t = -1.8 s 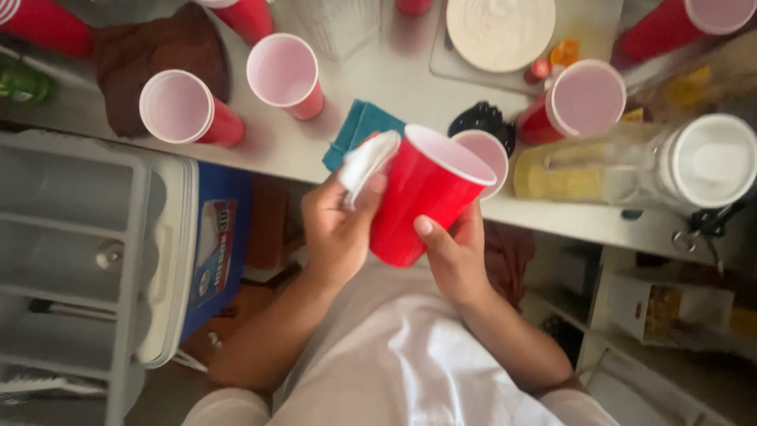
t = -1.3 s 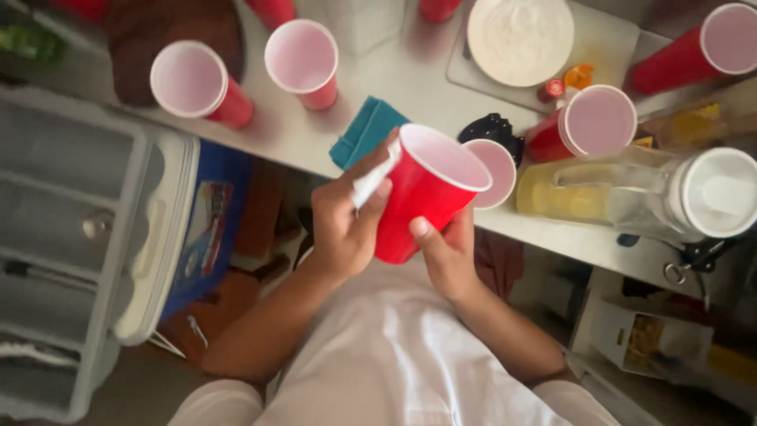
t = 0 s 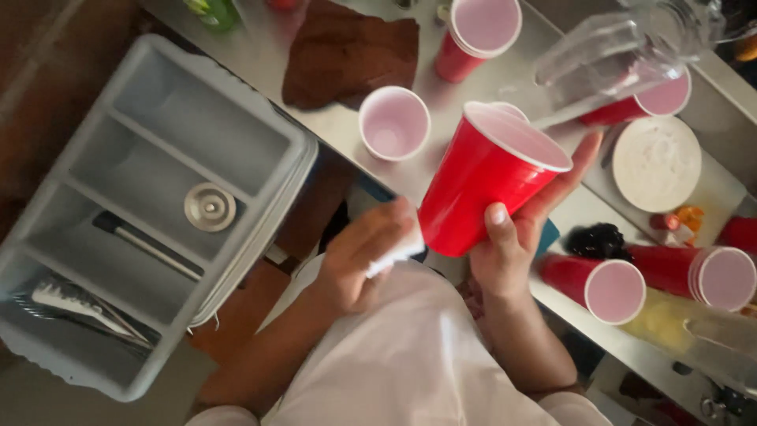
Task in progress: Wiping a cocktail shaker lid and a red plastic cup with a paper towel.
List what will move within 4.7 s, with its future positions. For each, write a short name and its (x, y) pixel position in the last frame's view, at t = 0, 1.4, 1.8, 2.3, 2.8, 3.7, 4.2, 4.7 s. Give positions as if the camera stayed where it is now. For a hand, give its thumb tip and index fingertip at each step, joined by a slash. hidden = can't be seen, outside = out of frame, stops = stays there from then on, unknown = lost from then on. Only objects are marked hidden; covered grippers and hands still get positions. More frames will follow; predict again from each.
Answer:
white paper towel: (397, 250) outside outside outside outside (364, 33) (562, 217) (620, 282)
red plastic cup: (487, 178) outside outside outside outside hidden hidden hidden
left hand: (388, 252)/(405, 220) outside outside outside outside (337, 10)/(369, 35) (566, 230)/(568, 219) (628, 283)/(628, 279)
right hand: (496, 209)/(589, 144) outside outside outside outside (391, 14)/outside (574, 226)/(617, 211) (631, 300)/(655, 295)

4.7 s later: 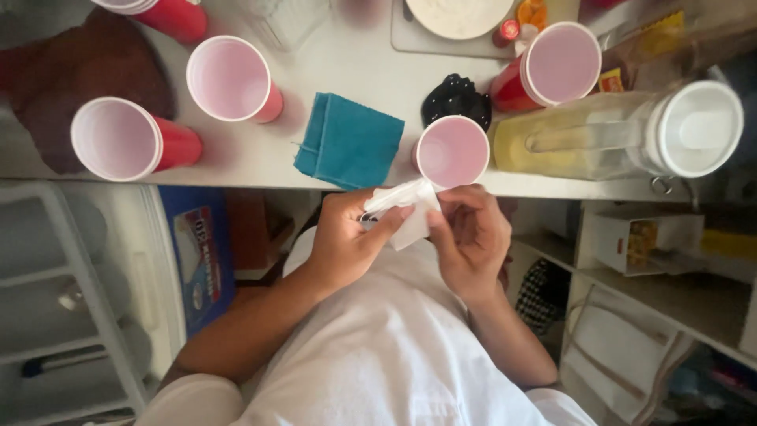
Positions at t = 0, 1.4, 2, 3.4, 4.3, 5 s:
white paper towel: (406, 208) (425, 121) (451, 137) (464, 164) (442, 167) (415, 156)
red plastic cup: (452, 151) (440, 149) (438, 155) (450, 167) (432, 193) (432, 176)
left hand: (404, 210)/(410, 199) (408, 147)/(430, 100) (449, 210)/(463, 112) (455, 247)/(470, 138) (442, 257)/(448, 155) (426, 227)/(420, 119)
right hand: (431, 214)/(445, 195) (480, 140)/(449, 109) (473, 143)/(440, 118) (501, 156)/(463, 121) (479, 175)/(436, 143) (443, 188)/(448, 138)

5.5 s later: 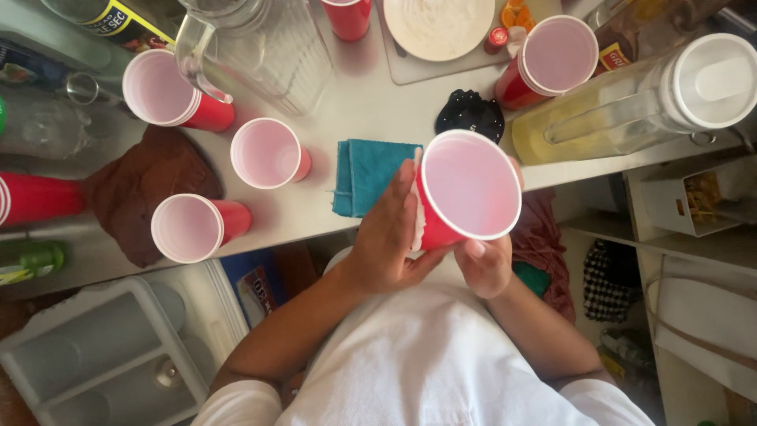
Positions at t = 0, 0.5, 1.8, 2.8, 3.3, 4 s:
white paper towel: (418, 218) (427, 210) (448, 209) (432, 190) (400, 163) (456, 184)
red plastic cup: (464, 193) (460, 180) (471, 158) (450, 168) (433, 178) (461, 181)
left hand: (455, 245)/(414, 189) (445, 227)/(422, 186) (467, 269)/(441, 200) (456, 273)/(426, 176) (429, 229)/(394, 135) (474, 272)/(460, 175)
right hand: (472, 240)/(495, 156) (448, 215)/(459, 162) (486, 177)/(484, 127) (456, 177)/(471, 132) (457, 175)/(443, 139) (486, 175)/(455, 159)

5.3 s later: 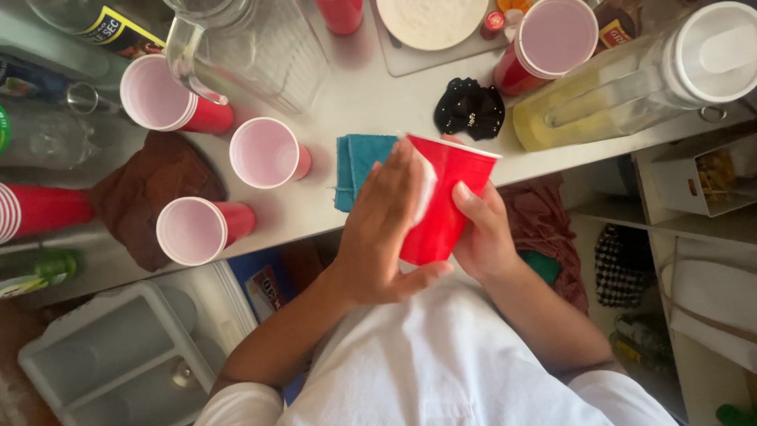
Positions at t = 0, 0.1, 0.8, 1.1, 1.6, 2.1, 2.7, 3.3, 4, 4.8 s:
white paper towel: (422, 186) (434, 192) (423, 187) (435, 195) (437, 185) (453, 184) (452, 189) (436, 226) (435, 233) (364, 273)
red plastic cup: (444, 198) (454, 178) (453, 180) (466, 156) (460, 179) (474, 169) (463, 197) (457, 183) (427, 193) (344, 223)
left hand: (451, 266)/(414, 162) (459, 276)/(437, 186) (449, 262)/(419, 162) (454, 264)/(454, 202) (451, 253)/(448, 185) (477, 260)/(473, 191) (481, 265)/(446, 170) (458, 252)/(434, 212) (442, 256)/(442, 226) (383, 293)/(378, 264)
right hand: (462, 187)/(448, 143) (473, 177)/(456, 134) (475, 170)/(490, 119) (494, 157)/(504, 135) (505, 167)/(504, 115) (542, 161)/(491, 118) (502, 163)/(494, 158) (502, 136)/(433, 143) (465, 161)/(407, 178) (384, 192)/(337, 213)

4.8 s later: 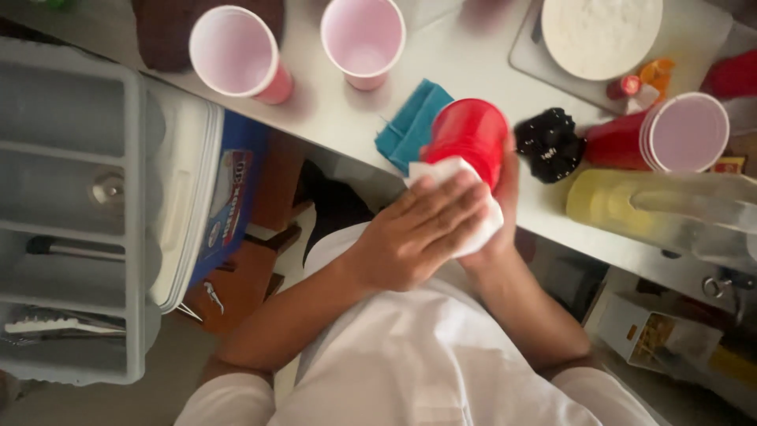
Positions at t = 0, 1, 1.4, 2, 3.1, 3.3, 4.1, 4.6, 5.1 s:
white paper towel: (459, 204) (6, 6) outside (12, 9) outside outside (416, 149) (472, 166) (354, 136)
red plastic cup: (468, 144) outside outside outside outside outside hidden hidden hidden
left hand: (460, 234)/(485, 204) outside outside outside outside outside (409, 147)/(418, 128) (470, 173)/(460, 139) (356, 136)/(347, 107)
right hand: (520, 144)/(448, 134) outside outside outside outside outside (483, 155)/(487, 143) (532, 192)/(541, 185) (396, 105)/(443, 43)

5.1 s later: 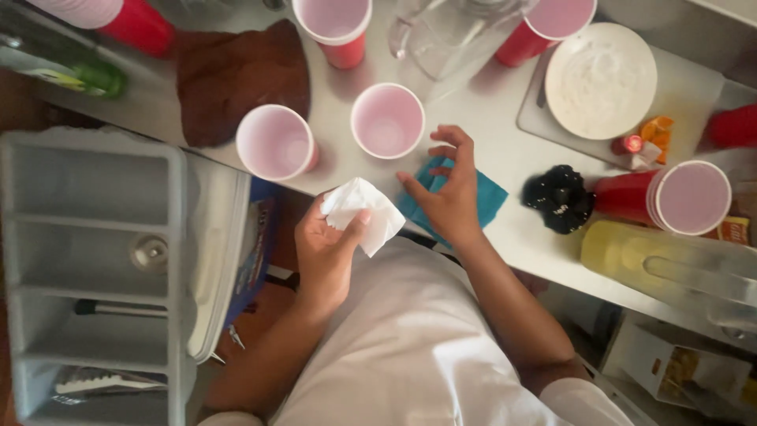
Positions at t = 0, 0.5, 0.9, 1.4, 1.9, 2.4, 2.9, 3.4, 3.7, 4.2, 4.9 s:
white paper towel: (363, 213) (329, 188) (336, 167) (440, 162) (470, 166) (455, 153) (409, 150) (428, 170) (454, 175) (458, 195) (565, 252)
red plastic cup: (388, 121) (385, 121) (435, 127) (487, 146) (497, 157) (480, 170) (446, 174) (466, 167) (480, 174) (473, 195) (578, 226)
left hand: (365, 215)/(357, 188) (332, 189)/(326, 162) (324, 171)/(329, 148) (448, 247)/(433, 152) (461, 248)/(465, 156) (461, 228)/(453, 136) (427, 248)/(404, 128) (432, 267)/(424, 153) (449, 276)/(445, 160) (462, 282)/(451, 176) (561, 335)/(573, 248)
right hand: (400, 179)/(440, 129) (377, 152)/(408, 96) (430, 156)/(479, 102) (504, 174)/(486, 126) (530, 172)/(509, 140) (506, 176)/(486, 145) (472, 178)/(470, 125) (511, 159)/(498, 117) (512, 163)/(481, 134) (512, 186)/(487, 156) (612, 233)/(598, 201)

